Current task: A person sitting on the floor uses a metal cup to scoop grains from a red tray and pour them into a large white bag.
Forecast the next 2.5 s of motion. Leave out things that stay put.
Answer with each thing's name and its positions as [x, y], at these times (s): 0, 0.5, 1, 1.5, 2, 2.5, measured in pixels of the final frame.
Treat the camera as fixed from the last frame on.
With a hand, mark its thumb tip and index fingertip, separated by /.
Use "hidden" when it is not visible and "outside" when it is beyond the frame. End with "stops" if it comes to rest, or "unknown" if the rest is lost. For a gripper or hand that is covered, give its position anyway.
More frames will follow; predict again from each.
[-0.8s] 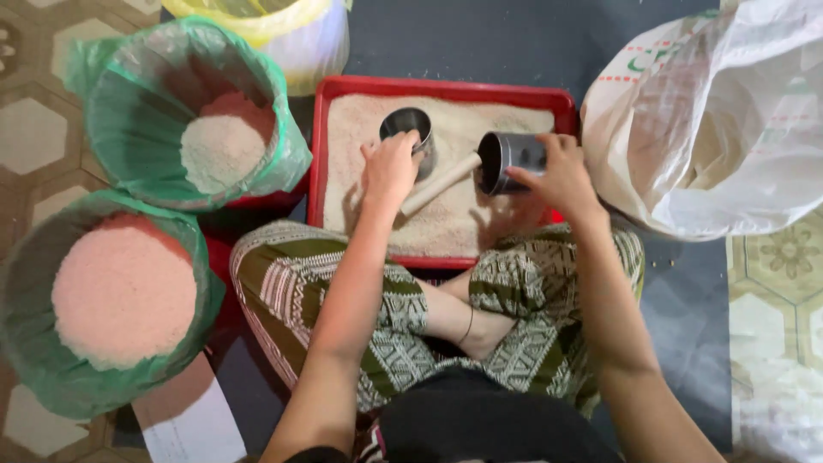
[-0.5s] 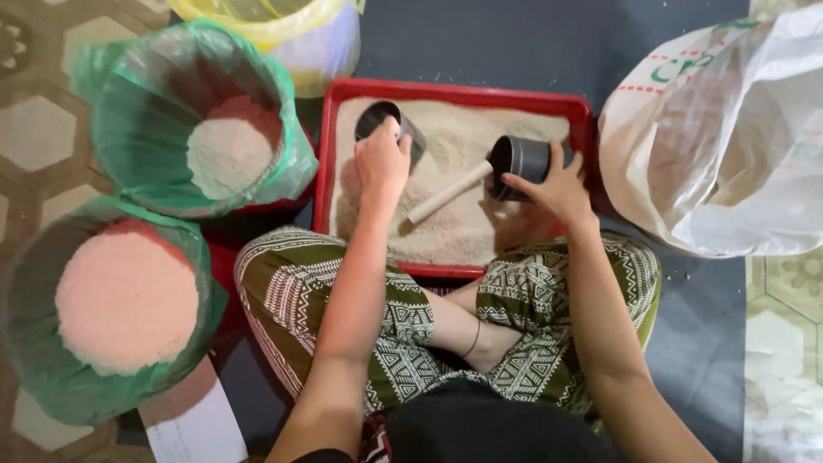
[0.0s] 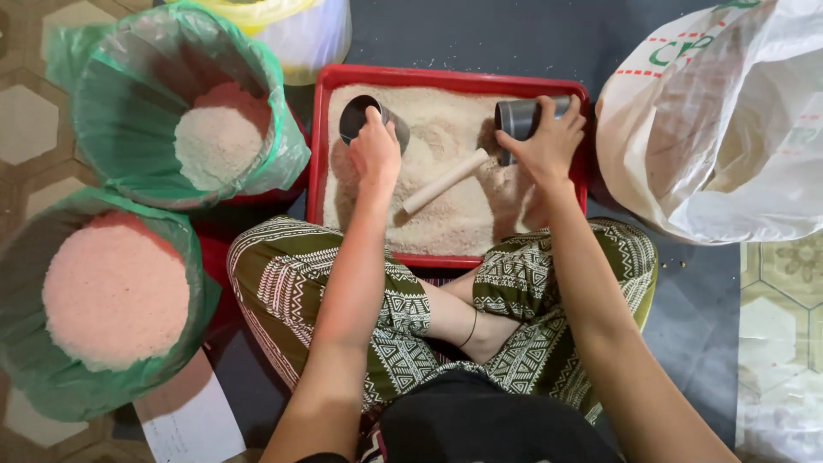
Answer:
small steel cup: [374, 126] [373, 128] [424, 134] [443, 136] [430, 128] [432, 142]
large metal cup: [531, 127] [497, 113] [500, 152] [508, 154] [505, 132] [509, 117]
pale cylindrical stick: [445, 181] [445, 181] [437, 187] [402, 201] stops
left hand: [390, 124]/[378, 118] [394, 119]/[384, 121] [444, 129]/[428, 118] [443, 120]/[430, 121] [451, 154]/[444, 150] [427, 158]/[419, 142]
right hand: [493, 133]/[539, 98] [459, 127]/[484, 91] [480, 157]/[514, 127] [475, 169]/[522, 126] [496, 144]/[540, 108] [473, 148]/[529, 104]

